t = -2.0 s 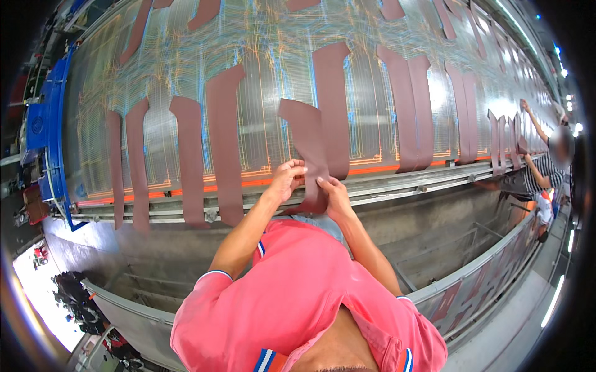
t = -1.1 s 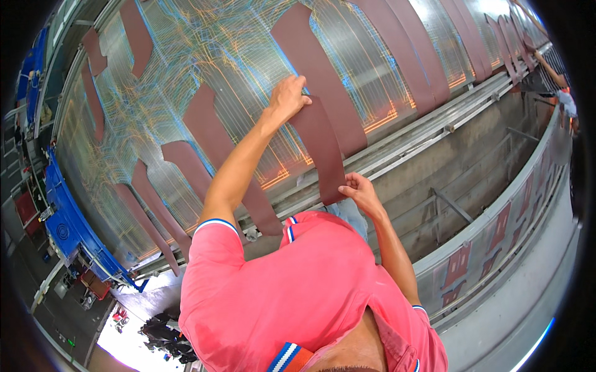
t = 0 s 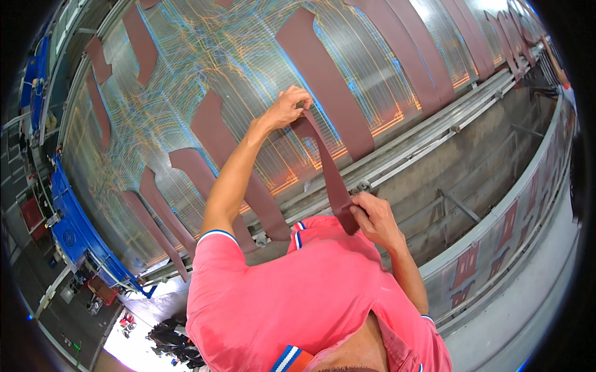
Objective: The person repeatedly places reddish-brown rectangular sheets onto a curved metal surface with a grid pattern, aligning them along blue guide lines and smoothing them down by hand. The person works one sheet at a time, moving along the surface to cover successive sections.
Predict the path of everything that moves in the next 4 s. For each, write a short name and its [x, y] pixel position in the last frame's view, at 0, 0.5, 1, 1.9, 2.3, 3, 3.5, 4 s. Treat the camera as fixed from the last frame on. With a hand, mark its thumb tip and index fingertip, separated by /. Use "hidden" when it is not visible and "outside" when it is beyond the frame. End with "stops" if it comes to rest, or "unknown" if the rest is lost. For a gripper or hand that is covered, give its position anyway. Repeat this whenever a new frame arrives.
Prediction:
reddish-brown sheet: [327, 163] [302, 129] [295, 113] [295, 107] stops
left hand: [304, 111]/[308, 107] [253, 70]/[257, 68] [267, 45]/[261, 44] [268, 43]/[258, 46] stops
right hand: [357, 208]/[356, 204] [341, 172]/[340, 171] [336, 160]/[338, 161] [344, 153]/[347, 160] stops

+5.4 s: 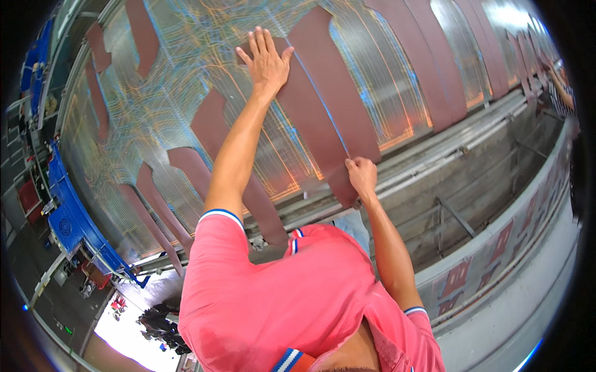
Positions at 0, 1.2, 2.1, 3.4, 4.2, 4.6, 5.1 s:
reddish-brown sheet: [218, 144] [218, 144] [263, 123] [280, 143] [285, 131] [274, 127] [272, 129]
left hand: [296, 51]/[268, 32] [344, 171]/[338, 141] [235, 212]/[227, 210] [271, 213]/[268, 216] [261, 226]/[260, 220] [262, 200]/[264, 199] [260, 205]/[264, 204]
right hand: [348, 160]/[351, 165] [405, 195]/[403, 193] [249, 194]/[253, 190] [210, 102]/[209, 101] [191, 76]/[195, 71] [191, 83]/[193, 78] [188, 87]/[193, 80]

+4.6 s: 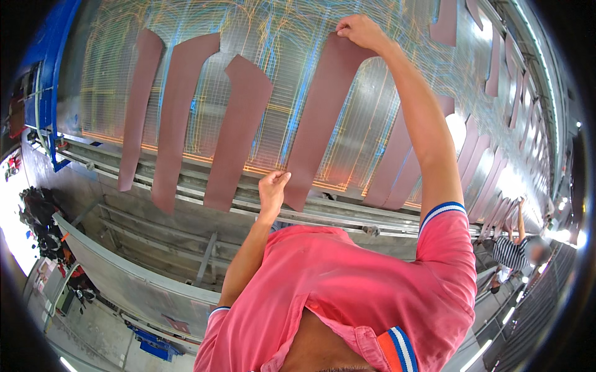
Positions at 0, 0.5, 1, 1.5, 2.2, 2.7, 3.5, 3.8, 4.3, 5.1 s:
reddish-brown sheet: [321, 116] [317, 114] [319, 112] [317, 119] [315, 119] [314, 120] stops
left hand: [289, 174]/[289, 174] [283, 177]/[284, 178] [285, 179]/[287, 180] [282, 185]/[282, 190] [281, 182]/[276, 193] [281, 183]/[278, 192] [282, 182]/[282, 189] [283, 182]/[282, 188] [279, 181]/[276, 192] [282, 182]/[272, 180]
right hand: [339, 31]/[340, 30] [330, 30]/[337, 30] [334, 26]/[338, 26] [328, 41]/[332, 39] stops

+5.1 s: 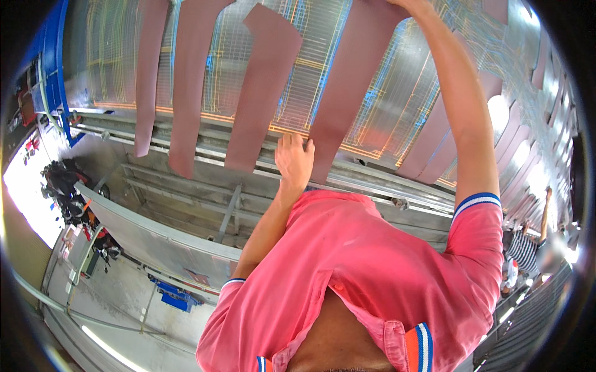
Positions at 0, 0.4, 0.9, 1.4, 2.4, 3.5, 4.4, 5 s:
reddish-brown sheet: [346, 82] [355, 68] [356, 66] [350, 76] stops
left hand: [312, 143]/[301, 140] [360, 125]/[341, 90] [358, 132]/[340, 95] [328, 162]/[325, 151] [341, 138]/[337, 134] stops
right hand: outside outside [332, 73]/[338, 45] [329, 141]/[331, 122] [359, 132]/[357, 132] stops

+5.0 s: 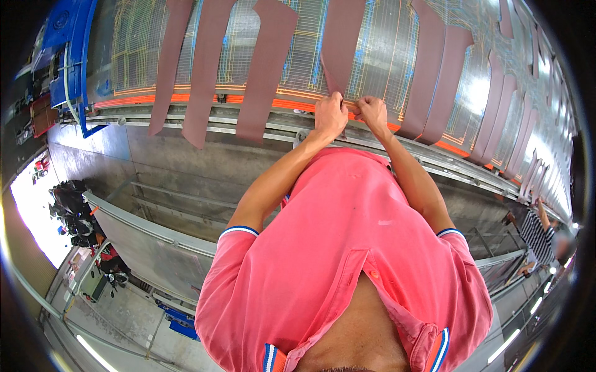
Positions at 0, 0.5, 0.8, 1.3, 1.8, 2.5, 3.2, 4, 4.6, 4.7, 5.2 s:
reddish-brown sheet: [339, 50] [340, 49] [342, 47] [345, 46] [347, 43] [349, 43] [349, 43] [347, 44] [339, 51] stops
left hand: [344, 105]/[341, 102] [344, 108]/[343, 103] [345, 109]/[347, 105] [346, 113]/[346, 108] [344, 116]/[345, 111] [345, 116]/[347, 111] [343, 115]/[346, 110] [343, 114]/[346, 110] [326, 115]/[319, 116] [325, 111]/[317, 114] [317, 108]/[308, 112]
right hand: [359, 101]/[357, 106] [360, 100]/[357, 106] [361, 100]/[358, 108] [342, 68]/[349, 73] [334, 56]/[337, 58] [335, 57]/[337, 61] [334, 58]/[336, 62] [334, 57]/[336, 62] [335, 65]/[327, 55] [332, 67]/[326, 55] [329, 88]/[321, 71]

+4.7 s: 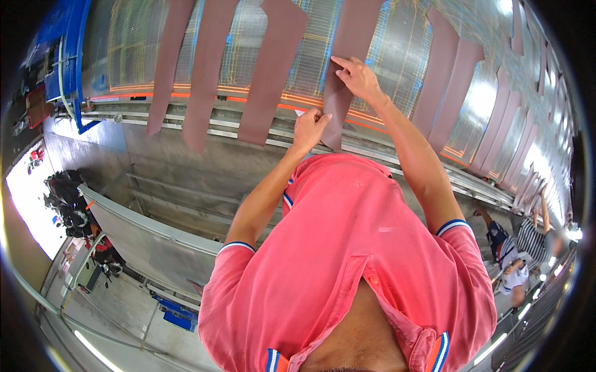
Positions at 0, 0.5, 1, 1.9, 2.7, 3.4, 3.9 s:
reddish-brown sheet: [271, 70] [271, 70] [271, 70] [291, 66] [304, 42] [306, 46] [308, 47]
left hand: [329, 118]/[321, 119] [321, 113]/[311, 116] [328, 129]/[326, 120] [280, 88]/[278, 88] outside outside outside
right hand: [340, 72]/[334, 59] [335, 95]/[328, 76] [337, 135]/[334, 128] [289, 107]/[293, 102] [301, 99]/[300, 101] [306, 109]/[302, 112] [312, 109]/[307, 115]

